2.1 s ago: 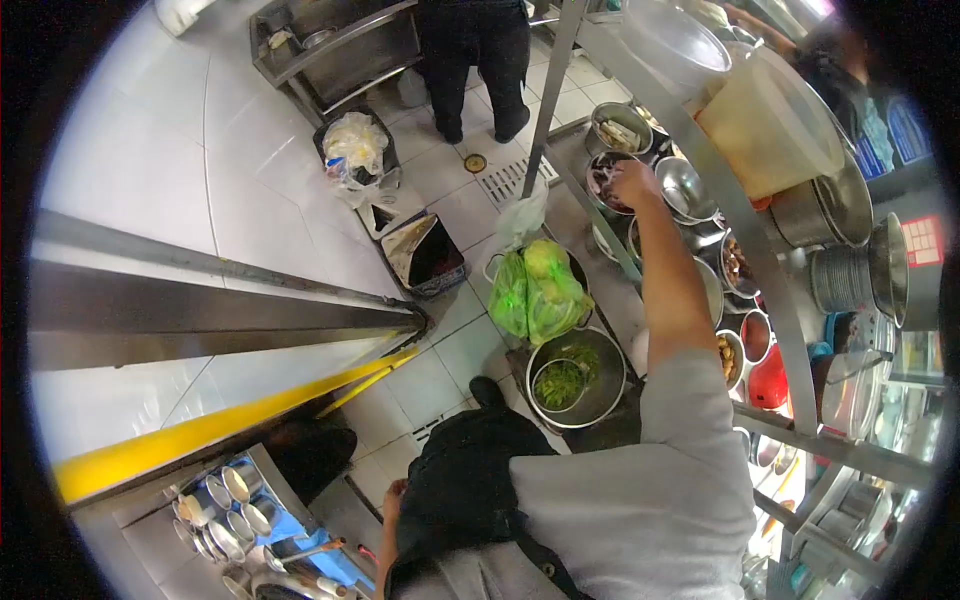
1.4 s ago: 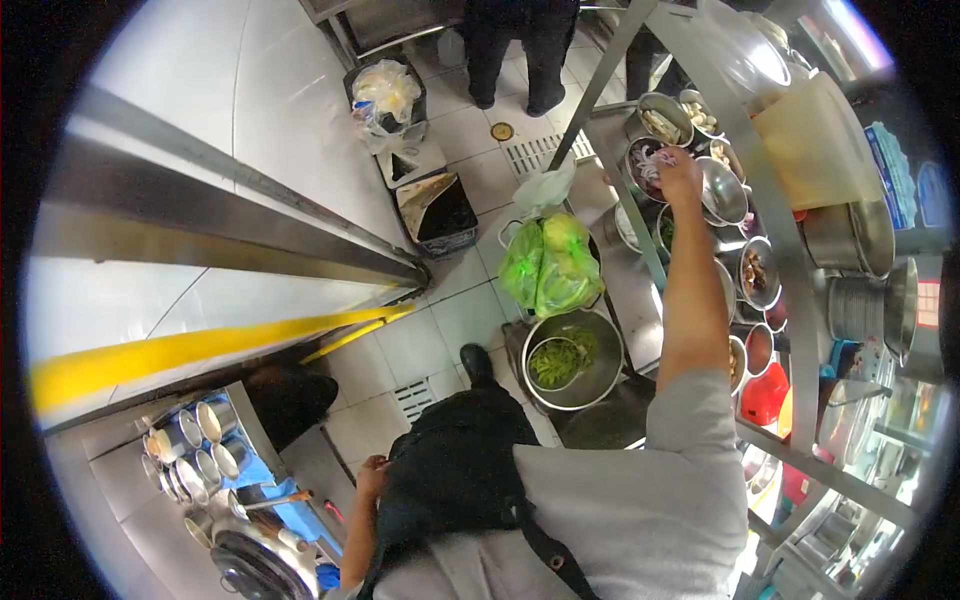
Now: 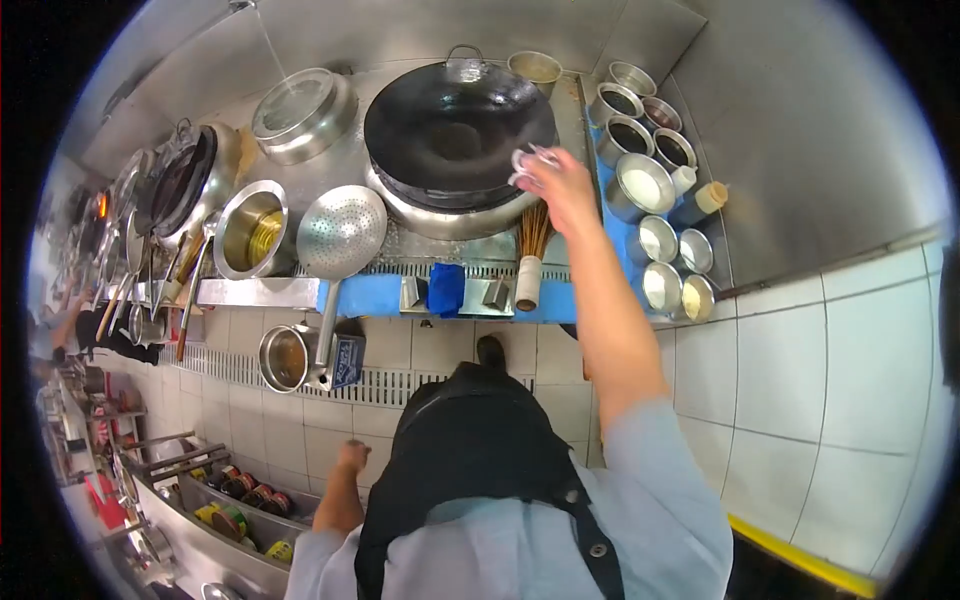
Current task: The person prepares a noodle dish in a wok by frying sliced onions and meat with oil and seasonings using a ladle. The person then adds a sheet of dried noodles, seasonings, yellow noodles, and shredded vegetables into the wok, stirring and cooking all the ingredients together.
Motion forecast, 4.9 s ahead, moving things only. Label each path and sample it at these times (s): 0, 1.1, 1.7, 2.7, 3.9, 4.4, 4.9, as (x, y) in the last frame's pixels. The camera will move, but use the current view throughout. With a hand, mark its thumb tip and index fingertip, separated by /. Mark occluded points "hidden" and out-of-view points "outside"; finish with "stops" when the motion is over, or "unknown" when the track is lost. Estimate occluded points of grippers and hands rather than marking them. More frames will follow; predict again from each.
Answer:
handful of sliced onions: (530, 162) (454, 135) stops
white squeeze bottle: (679, 181) (680, 178) (534, 164) (409, 121) (628, 81) (700, 165) (678, 174)
long steel ladle with wooden grip: hidden (583, 228) (583, 228) (540, 167) (509, 182) (493, 172) (493, 172)
left hand: (364, 450)/(362, 450) (414, 371)/(410, 371) (536, 201)/(508, 160) (379, 147)/(380, 129) (628, 100)/(608, 77) (701, 179)/(698, 156) (683, 207)/(684, 180)
right hand: (523, 158)/(526, 154) (670, 171)/(686, 159) (574, 199)/(583, 164) (570, 235)/(565, 215) (600, 240)/(596, 220) (626, 395)/(630, 380) (620, 258)/(619, 239)

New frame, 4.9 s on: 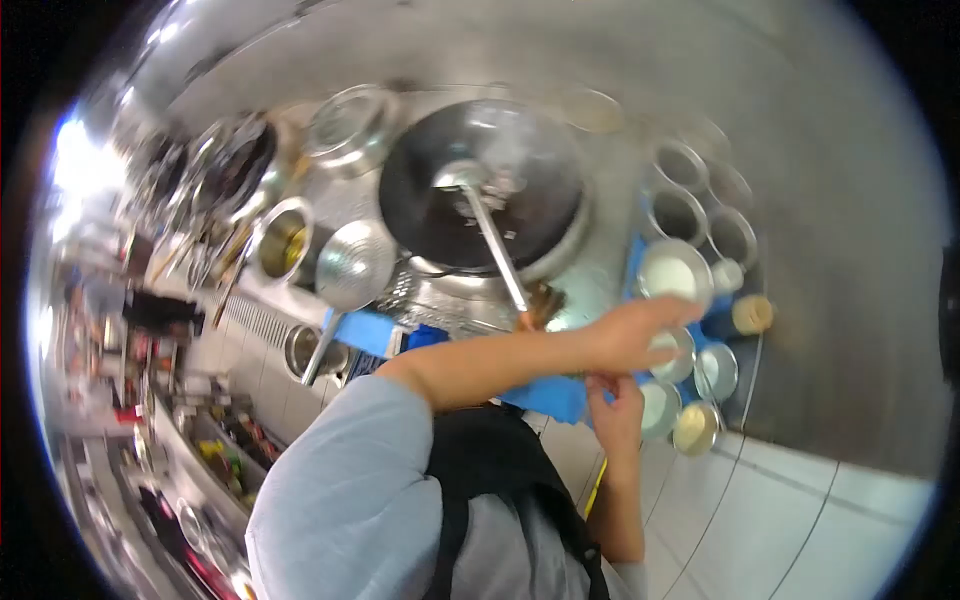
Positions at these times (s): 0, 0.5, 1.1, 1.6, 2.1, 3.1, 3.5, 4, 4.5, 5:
long steel ladle with wooden grip: (492, 240) (481, 243) (279, 372) (314, 356) (298, 377) (335, 283) (475, 214) (489, 230) (501, 246) (515, 263)
left hand: (671, 354)/(689, 314) (351, 424)/(346, 413) (333, 495)/(334, 495) (364, 559)/(365, 561) (283, 490)/(284, 488) (292, 413)/(291, 406) (403, 298)/(403, 274) (394, 290)/(392, 283) (440, 405)/(448, 388) (469, 405)/(471, 393)
right hand: (585, 384)/(596, 360) (462, 346)/(468, 331) (278, 429)/(279, 420) (316, 385)/(320, 379) (293, 404)/(297, 402) (287, 364)/(301, 339) (428, 290)/(438, 276) (468, 332)/(483, 296) (470, 347)/(497, 315) (478, 381)/(510, 349)

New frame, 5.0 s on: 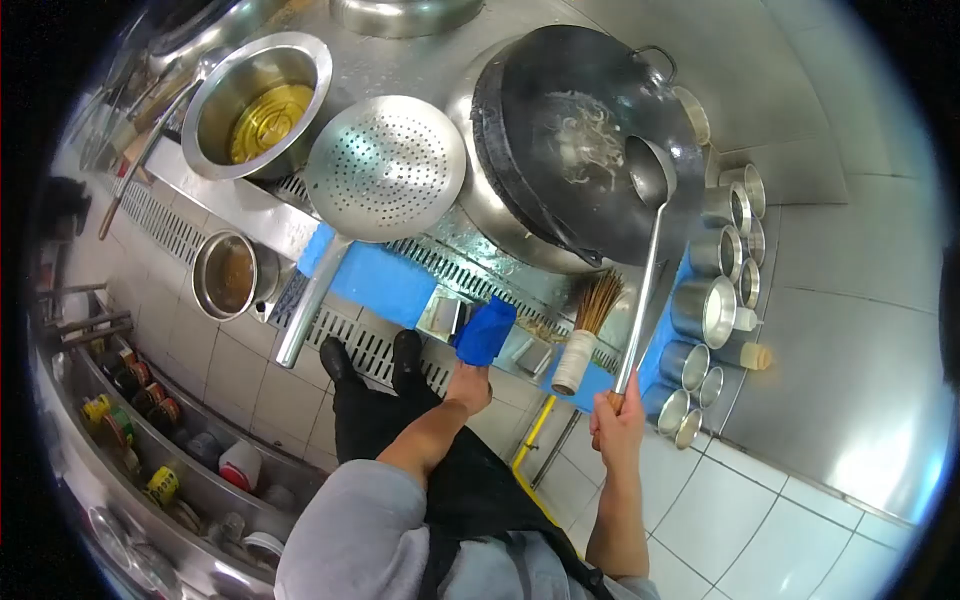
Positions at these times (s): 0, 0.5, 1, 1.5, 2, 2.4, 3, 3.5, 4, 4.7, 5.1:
long steel ladle with wooden grip: (650, 270) (642, 286) (622, 244) (235, 312) (176, 395) (195, 391) (223, 371) (227, 382) (218, 407) (443, 259) (469, 173)
small steel bowl: outside outside outside outside outside outside outside outside outside (204, 520) (214, 324)
shredded carrots and cabbage: outside outside outside outside outside outside outside outside outside (206, 501) (218, 304)
left hand: (481, 383)/(478, 366) (480, 383)/(478, 361) (411, 397)/(411, 389) (233, 512)/(231, 508) outside outside outside outside outside (201, 556)/(190, 536) (194, 384)/(190, 374)
right hand: (595, 397)/(626, 363) (591, 393)/(609, 363) (546, 407)/(548, 392) (310, 508)/(289, 478) (236, 544)/(228, 519) (229, 516)/(231, 504) (256, 489)/(257, 481) (249, 498)/(251, 488) (243, 523)/(239, 501) (460, 455)/(454, 407) (487, 315)/(497, 254)

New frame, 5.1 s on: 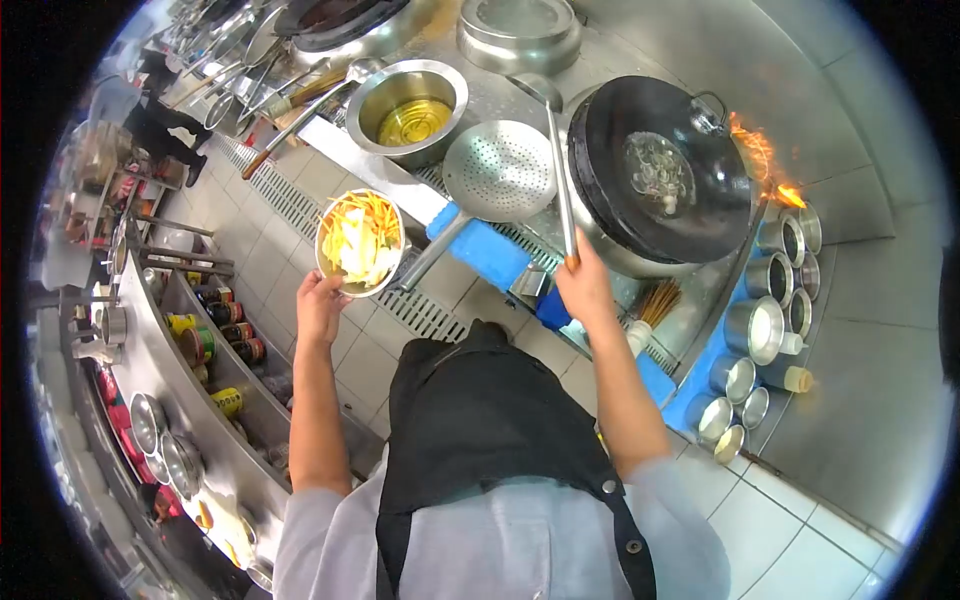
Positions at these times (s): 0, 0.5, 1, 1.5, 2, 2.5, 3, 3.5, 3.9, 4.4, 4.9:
long steel ladle with wooden grip: (561, 180) (531, 112) stops
perforated steel skimmer: (487, 189) (487, 189) (458, 186) (450, 59) (509, 178) (495, 187) stops
small steel bowl: (360, 243) (336, 256) (322, 229) (324, 243) (361, 204) (461, 161) (486, 135) (486, 118) (461, 107) (440, 111) (396, 180)
shredded carrots and cabbage: (360, 238) (334, 250) (319, 222) (322, 235) (358, 194) (456, 145) (494, 145) (505, 162) (494, 149) (501, 162) (516, 172)
sliced meat pieces: hidden hidden hidden hidden hidden hidden hidden (481, 128) (473, 117) (465, 116) (411, 187)
left hand: (332, 276)/(330, 269) (310, 283)/(308, 278) (292, 251)/(291, 247) (297, 268)/(295, 266) (325, 220)/(325, 215) (425, 168)/(411, 167) (454, 139)/(455, 129) (451, 132)/(445, 129) (427, 124)/(418, 125) (409, 129)/(412, 125) (365, 201)/(364, 195)
right hand: (561, 263)/(573, 226) (458, 243)/(487, 233) (446, 290)/(447, 266) (489, 90)/(487, 63) (475, 258)/(496, 238) (454, 186)/(476, 138) (499, 175)/(496, 154) (486, 148)/(498, 118) (504, 139)/(508, 134) (547, 249)/(557, 244) (478, 184)/(486, 172)

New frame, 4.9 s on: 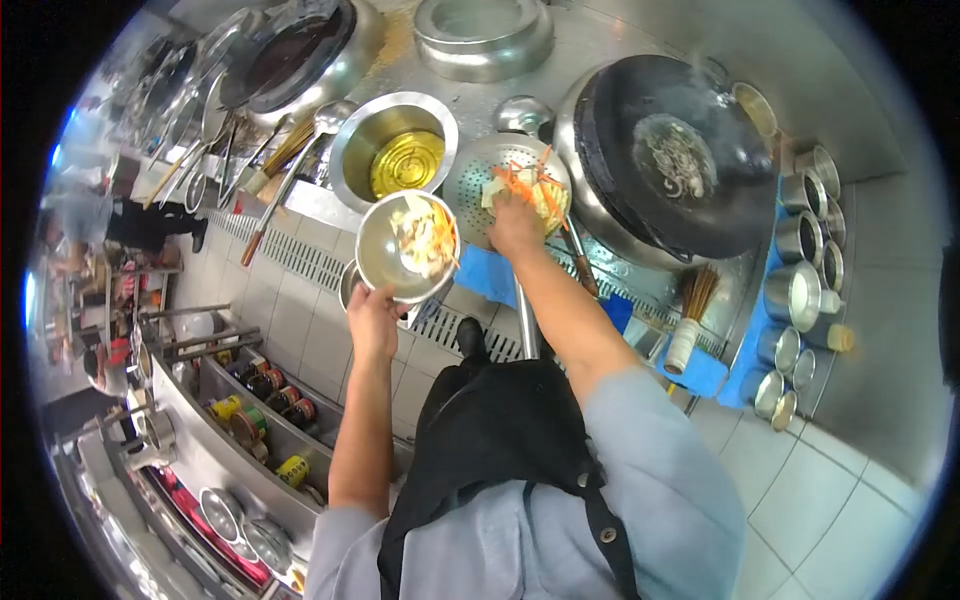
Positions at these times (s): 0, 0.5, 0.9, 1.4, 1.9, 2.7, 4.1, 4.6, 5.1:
long steel ladle with wooden grip: (564, 217) (564, 217) (564, 217) (557, 220) (557, 206) (569, 193) (724, 267) (709, 268) (712, 219)
perforated steel skimmer: (502, 202) (502, 202) (502, 202) (502, 202) (502, 202) (502, 202) (521, 230) (506, 218) (506, 218)
small steel bowl: (408, 246) (354, 287) (523, 245) (726, 159) (723, 138) outside outside hidden hidden
shredded carrots and cabbage: (530, 195) (506, 203) (534, 205) (534, 205) (534, 205) (534, 205) (531, 207) (519, 200) (519, 200)
sliced meat pieces: (423, 238) (456, 236) (485, 201) (643, 130) (676, 167) stops
left hand: (384, 282)/(381, 274) (408, 274)/(400, 277) (446, 238)/(441, 235) (633, 134)/(638, 121) (639, 119)/(644, 107) (402, 588)/(401, 586) (546, 336)/(525, 307) (584, 247)/(582, 240) (587, 258)/(587, 244)
right hand: (494, 219)/(499, 203) (488, 192)/(492, 174) (595, 245)/(604, 239) (587, 280)/(594, 278) (583, 274)/(581, 269) (579, 301)/(571, 316) (723, 355)/(723, 328) (728, 377)/(738, 341) (709, 313)/(725, 281)

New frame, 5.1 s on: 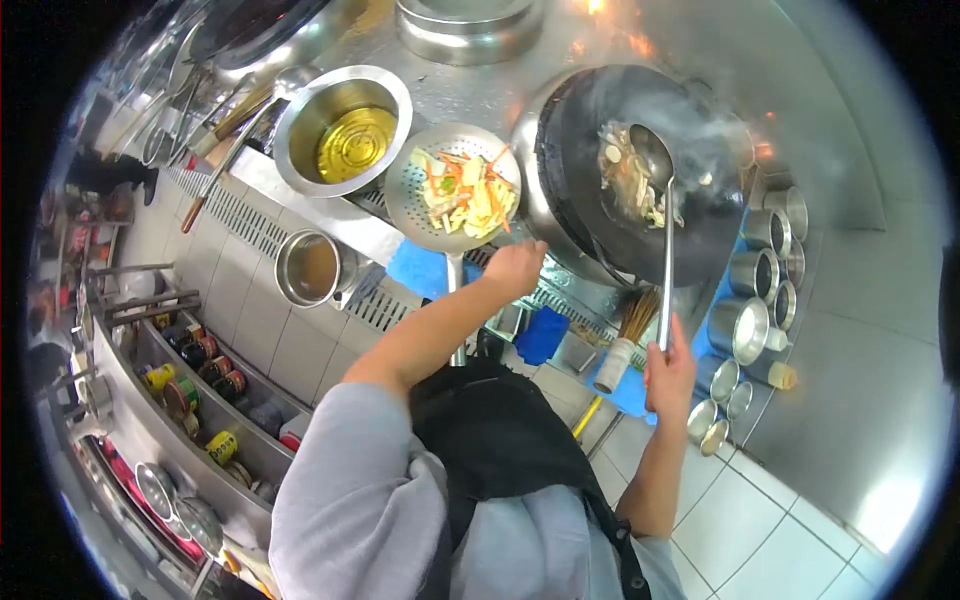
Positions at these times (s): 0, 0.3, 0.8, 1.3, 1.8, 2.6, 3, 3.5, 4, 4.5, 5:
long steel ladle with wooden grip: (667, 247) (648, 263) (674, 247) (654, 273) (671, 287) (465, 37) (470, 41) (657, 236) (669, 291) (654, 308) (654, 308)
left hand: (528, 265)/(529, 252) (465, 208)/(463, 197) (433, 218)/(432, 210) (459, 210)/(448, 210) (462, 306)/(421, 279) (338, 361)/(332, 345) (307, 449)/(306, 440) (396, 394)/(380, 390) (413, 433)/(403, 440) (289, 528)/(291, 522) (243, 561)/(242, 551)
right hand: (647, 345)/(670, 314) (639, 375)/(658, 338) (657, 335)/(676, 306) (649, 366)/(665, 331) (627, 390)/(641, 371) (436, 82)/(444, 85) (472, 66)/(454, 62) (628, 307)/(634, 278) (655, 354)/(671, 318) (408, 491)/(376, 476) (343, 544)/(325, 528)

